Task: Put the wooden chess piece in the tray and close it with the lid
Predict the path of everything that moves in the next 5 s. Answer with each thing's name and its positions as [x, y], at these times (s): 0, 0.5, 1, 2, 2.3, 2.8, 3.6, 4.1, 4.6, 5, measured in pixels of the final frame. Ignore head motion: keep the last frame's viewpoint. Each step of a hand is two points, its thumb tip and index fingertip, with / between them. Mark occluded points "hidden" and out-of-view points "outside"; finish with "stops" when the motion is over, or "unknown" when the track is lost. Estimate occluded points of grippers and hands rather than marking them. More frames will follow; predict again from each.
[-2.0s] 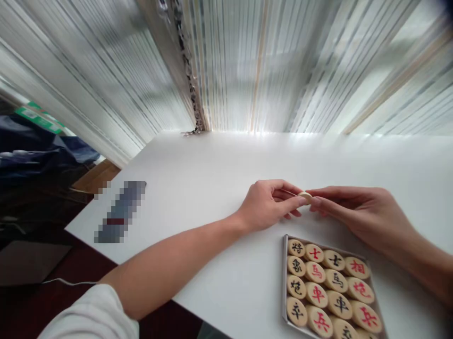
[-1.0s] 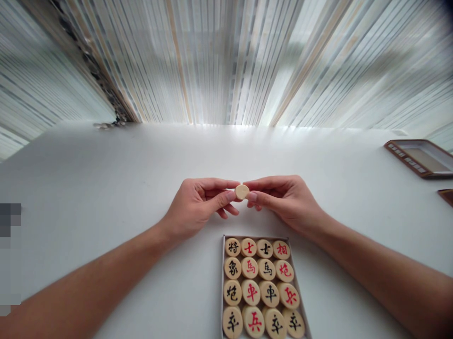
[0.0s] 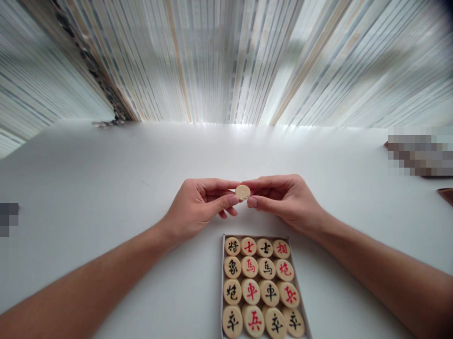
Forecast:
round wooden chess piece with red character: [243, 192] [243, 195] [242, 191] [244, 194] [243, 194] [242, 196] [245, 195] [240, 191] [240, 195] [254, 192]
left hand: [245, 199]/[246, 186] [247, 202]/[246, 191] [247, 204]/[241, 191] [250, 203]/[248, 188] [248, 199]/[246, 188] [250, 202]/[244, 191] [249, 205]/[246, 191] [246, 192]/[245, 194] [245, 193]/[239, 186] [237, 188]/[238, 182]
right hand: [247, 205]/[240, 186] [244, 209]/[241, 190] [237, 207]/[237, 192] [242, 201]/[237, 192] [239, 209]/[236, 191] [244, 197]/[233, 190] [248, 187]/[243, 192] [242, 198]/[239, 191] [238, 205]/[239, 194] [255, 201]/[253, 197]

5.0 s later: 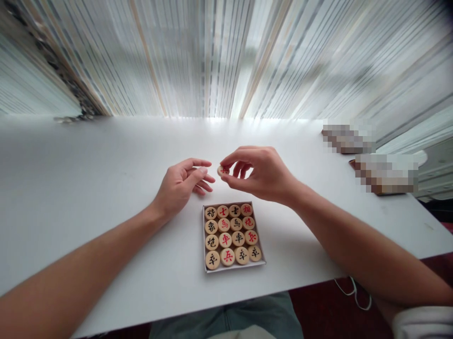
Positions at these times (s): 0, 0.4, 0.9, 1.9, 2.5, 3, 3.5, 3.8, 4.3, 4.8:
round wooden chess piece with red character: [223, 170] [261, 197] [265, 252] [255, 218] stops
brown printed chess box lid: [384, 175] [384, 175] [384, 175] [384, 175] [384, 175] [384, 175] [375, 172] [373, 172] [377, 171] [365, 174]
left hand: [210, 170]/[212, 167] [211, 173]/[212, 171] [212, 175]/[213, 173] [212, 175]/[213, 172] [213, 175]/[211, 173] [212, 285]/[208, 192] [216, 267]/[215, 196] [218, 259]/[214, 192] [219, 227]/[212, 175] [220, 225]/[213, 176]
right hand: [224, 177]/[222, 174] [263, 207]/[262, 202] [269, 261]/[263, 254] [269, 254]/[262, 252] [350, 180]/[352, 176] [382, 167]/[409, 164] [358, 176]/[384, 166] [355, 175]/[383, 167] [361, 182]/[384, 169] [350, 184]/[369, 169]

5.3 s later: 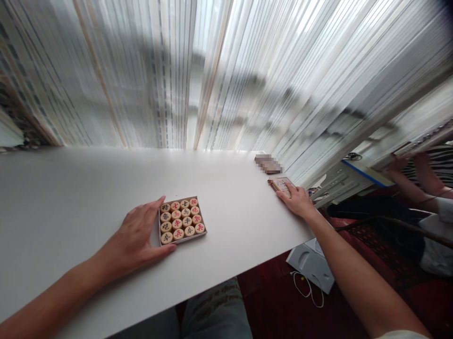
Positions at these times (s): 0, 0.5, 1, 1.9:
brown printed chess box lid: [268, 164] [268, 164] [264, 164] [181, 190]
brown printed chess box lid: [282, 186] hidden hidden [288, 194]
left hand: [171, 242]/[166, 198] [170, 244]/[165, 200] [173, 244]/[164, 199] [175, 225]/[154, 180]

